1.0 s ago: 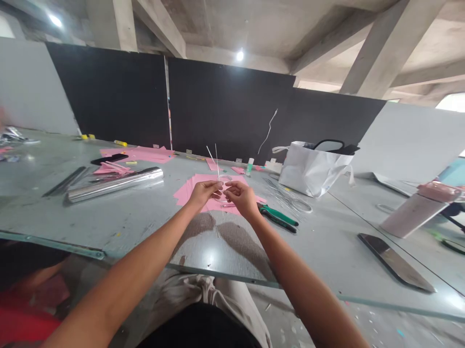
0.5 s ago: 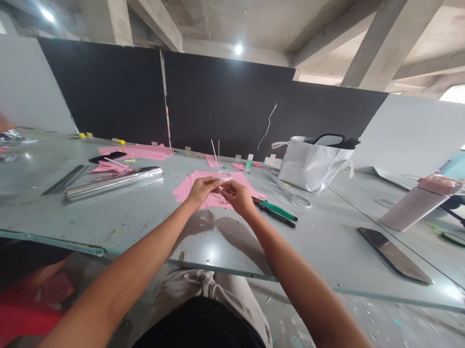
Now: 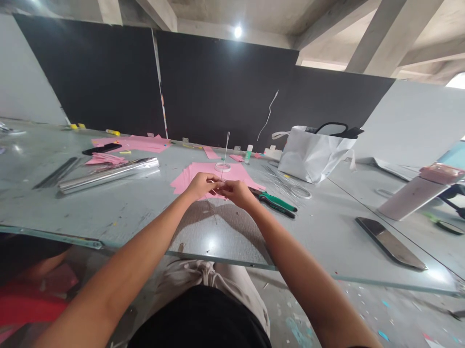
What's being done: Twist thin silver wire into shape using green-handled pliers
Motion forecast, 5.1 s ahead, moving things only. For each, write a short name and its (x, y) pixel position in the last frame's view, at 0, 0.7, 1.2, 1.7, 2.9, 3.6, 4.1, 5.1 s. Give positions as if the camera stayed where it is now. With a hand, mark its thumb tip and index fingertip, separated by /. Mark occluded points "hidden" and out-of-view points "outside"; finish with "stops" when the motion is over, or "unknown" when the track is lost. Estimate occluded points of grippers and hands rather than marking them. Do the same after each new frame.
thin silver wires: (224, 162) (203, 153) (202, 189) (203, 190) (192, 121) (192, 111) stops
green-handled pliers: (275, 202) (275, 202) (267, 200) (243, 181) stops
left hand: (227, 186)/(222, 185) (219, 171)/(214, 174) (205, 159)/(200, 167) (206, 157)/(201, 166) (217, 140)/(211, 146) (219, 138)/(212, 142) (222, 137)/(214, 143) (228, 147)/(218, 150)
right hand: (218, 192)/(220, 194) (220, 188)/(218, 189) (263, 204)/(264, 198) (244, 186)/(239, 179) (235, 192)/(228, 182) (231, 187)/(229, 185) (226, 183)/(229, 186) (229, 182)/(234, 187)

